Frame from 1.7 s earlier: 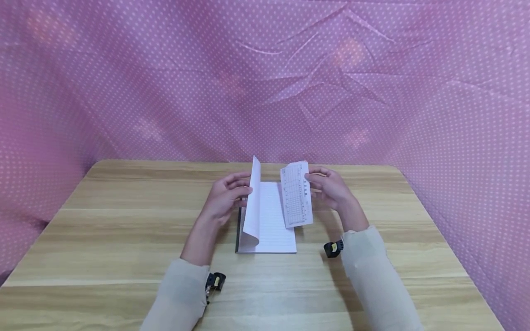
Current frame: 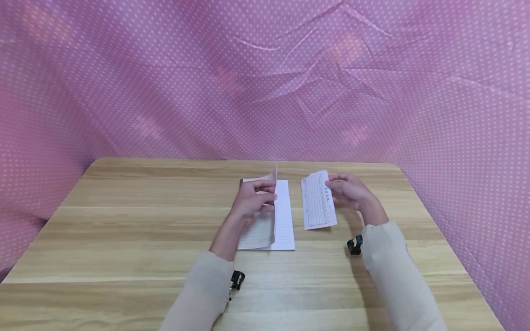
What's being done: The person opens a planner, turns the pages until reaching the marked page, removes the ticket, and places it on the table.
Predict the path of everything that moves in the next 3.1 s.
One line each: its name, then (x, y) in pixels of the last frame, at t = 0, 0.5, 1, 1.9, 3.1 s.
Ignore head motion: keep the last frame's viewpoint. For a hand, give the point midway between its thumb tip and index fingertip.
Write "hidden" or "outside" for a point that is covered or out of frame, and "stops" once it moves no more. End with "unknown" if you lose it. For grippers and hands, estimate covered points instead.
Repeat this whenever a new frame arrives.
left hand: (272, 190) (277, 193) (281, 197) (283, 206) (283, 207)

